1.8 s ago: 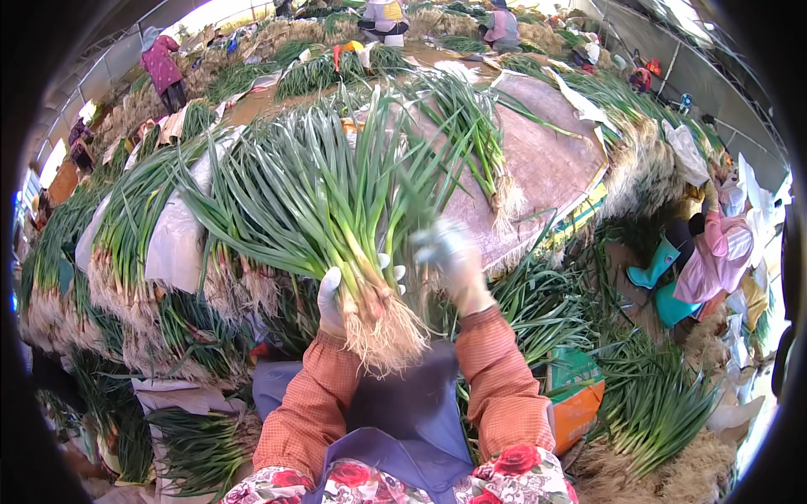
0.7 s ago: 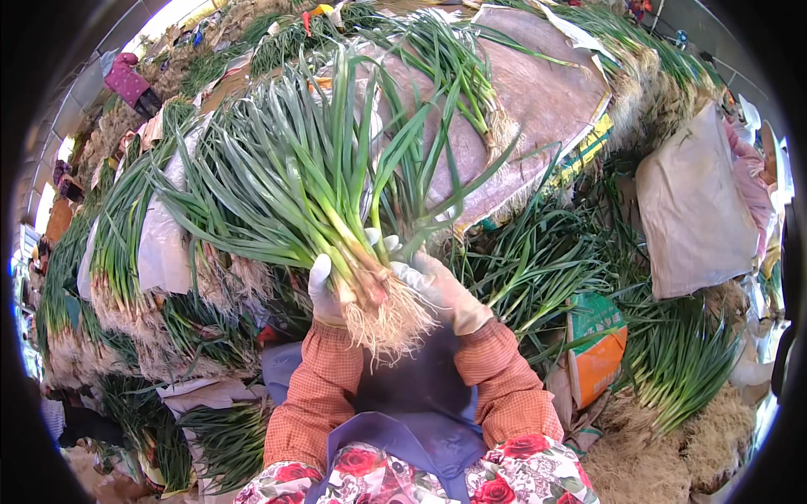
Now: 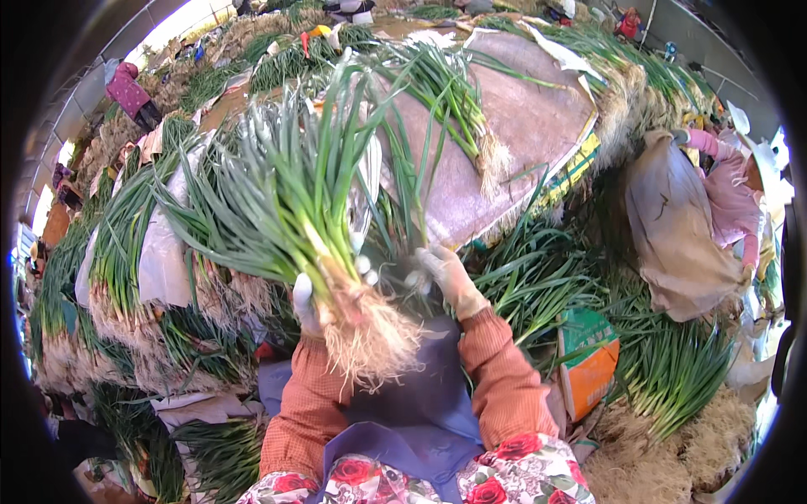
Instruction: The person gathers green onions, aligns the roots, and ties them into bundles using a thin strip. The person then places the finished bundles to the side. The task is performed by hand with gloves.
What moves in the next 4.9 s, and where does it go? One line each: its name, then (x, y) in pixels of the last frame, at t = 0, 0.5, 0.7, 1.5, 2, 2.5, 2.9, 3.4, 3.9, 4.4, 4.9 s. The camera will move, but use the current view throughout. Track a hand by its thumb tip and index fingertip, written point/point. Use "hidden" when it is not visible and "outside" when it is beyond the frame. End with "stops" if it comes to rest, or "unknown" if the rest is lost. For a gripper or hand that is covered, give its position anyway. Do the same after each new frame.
large bunch of green onions: (309, 233) (314, 223) (316, 223) (331, 218) (318, 209) (330, 199) (319, 212) (329, 208) (314, 201) (31, 278) (89, 446)
left hand: (299, 276)/(345, 233) (317, 273)/(364, 236) (318, 274)/(359, 241) (335, 275)/(365, 247) (319, 260)/(361, 217) (347, 239)/(380, 206) (318, 258)/(360, 215) (339, 252)/(370, 226) (310, 227)/(353, 189) unknown
right hand: (421, 252)/(419, 255) (398, 236)/(396, 242) (376, 235)/(389, 245) (391, 240)/(395, 247) (482, 168)/(492, 168) (438, 230)/(449, 221) (435, 194)/(439, 192) (453, 257)/(453, 254) (464, 246)/(446, 215) (470, 307)/(464, 289) (113, 418)/(114, 409)

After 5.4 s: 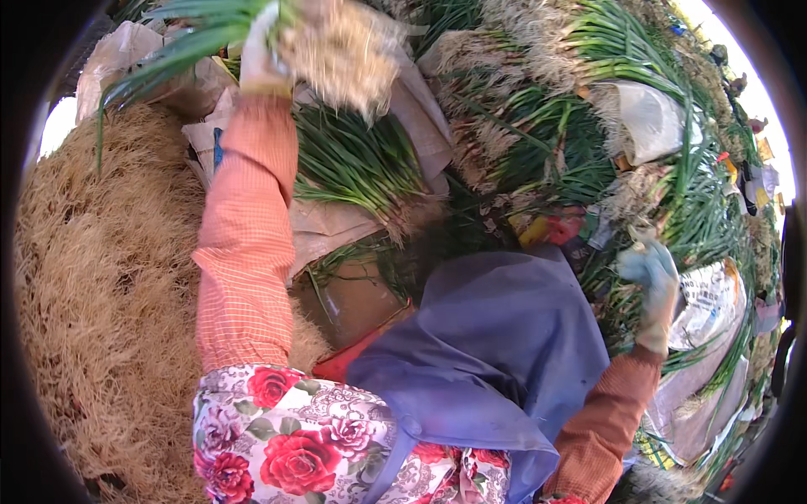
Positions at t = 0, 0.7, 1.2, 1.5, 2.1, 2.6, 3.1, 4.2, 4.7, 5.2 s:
large bunch of green onions: (246, 25) (312, 189) (282, 178) (280, 180) (299, 179) (326, 196) (330, 177) hidden hidden hidden
small bunch of untrimmed green onions: (725, 372) hidden hidden hidden hidden hidden hidden (731, 363) (724, 376) (722, 388)
left hand: (277, 14)/(285, 9) (334, 218)/(349, 213) (275, 227)/(294, 190) (260, 206)/(295, 192) (286, 208)/(309, 186) (342, 226)/(329, 222) (334, 226)/(331, 223) (584, 158)/(606, 137) (696, 328)/(713, 326) (706, 358)/(711, 357)
right hand: (654, 250)/(642, 239) (642, 271)/(631, 267) (398, 188)/(393, 186) (375, 212)/(361, 204) (401, 191)/(387, 186) (396, 212)/(388, 204) (418, 212)/(412, 205) (716, 380)/(715, 376) (708, 395)/(715, 395) (698, 379)/(695, 377)

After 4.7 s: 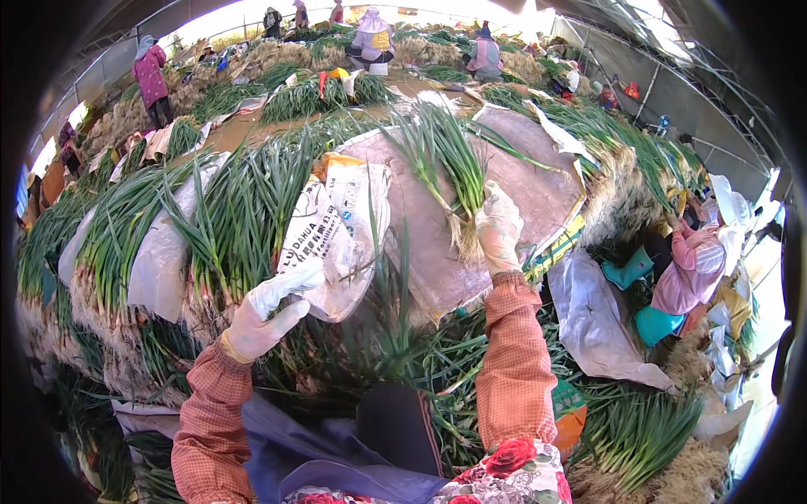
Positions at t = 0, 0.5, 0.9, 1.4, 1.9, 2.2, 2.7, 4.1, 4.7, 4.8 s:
small bunch of untrimmed green onions: (464, 179) (475, 186) (475, 186) (475, 186) (475, 186) (475, 186) (475, 186) (445, 214) (496, 204) (495, 196)
thin bunch of green onions: hidden (430, 192) (411, 246) (401, 258) (416, 284) (417, 275) (402, 255) (400, 220) (383, 233) (387, 242)
left hand: (305, 306)/(317, 267) (372, 265)/(386, 245) (414, 287)/(416, 272) (417, 294)/(418, 281) (420, 299)/(429, 307) (427, 298)/(434, 285) (422, 283)/(421, 266) (434, 244)/(424, 234) (401, 242)/(408, 229) (411, 259)/(418, 244)
right hand: (485, 203)/(490, 190) (438, 241)/(437, 243) (446, 286)/(446, 286) (487, 280)/(473, 269) (449, 288)/(447, 291) (478, 268)/(484, 254) (451, 302)/(456, 297) (434, 271)/(440, 265) (497, 224)/(506, 219) (481, 222)/(487, 218)

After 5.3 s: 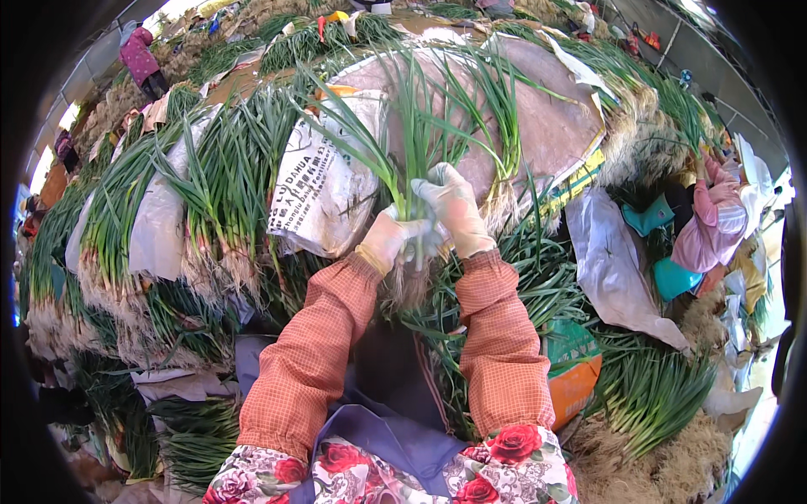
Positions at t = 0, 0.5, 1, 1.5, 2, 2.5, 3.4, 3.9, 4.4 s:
small bunch of untrimmed green onions: (502, 139) (502, 139) (502, 139) (502, 139) (506, 136) (474, 139) stops
thin bunch of green onions: (397, 192) (379, 189) (356, 188) (346, 183) (351, 164) (389, 169) (654, 433) hidden hidden
left hand: (426, 219)/(425, 212) (394, 195)/(408, 192) (369, 190)/(388, 185) (355, 186)/(376, 168) (371, 180)/(376, 151) (428, 181)/(431, 156) (505, 257)/(514, 242) (389, 209)/(405, 192) (396, 203)/(410, 187)
right hand: (419, 179)/(423, 178) (424, 244)/(425, 230) (415, 239)/(399, 238) (451, 220)/(461, 214) (490, 166)/(497, 165) (438, 225)/(433, 209) (614, 457)/(621, 464) (504, 244)/(510, 222) (511, 186)/(491, 181)

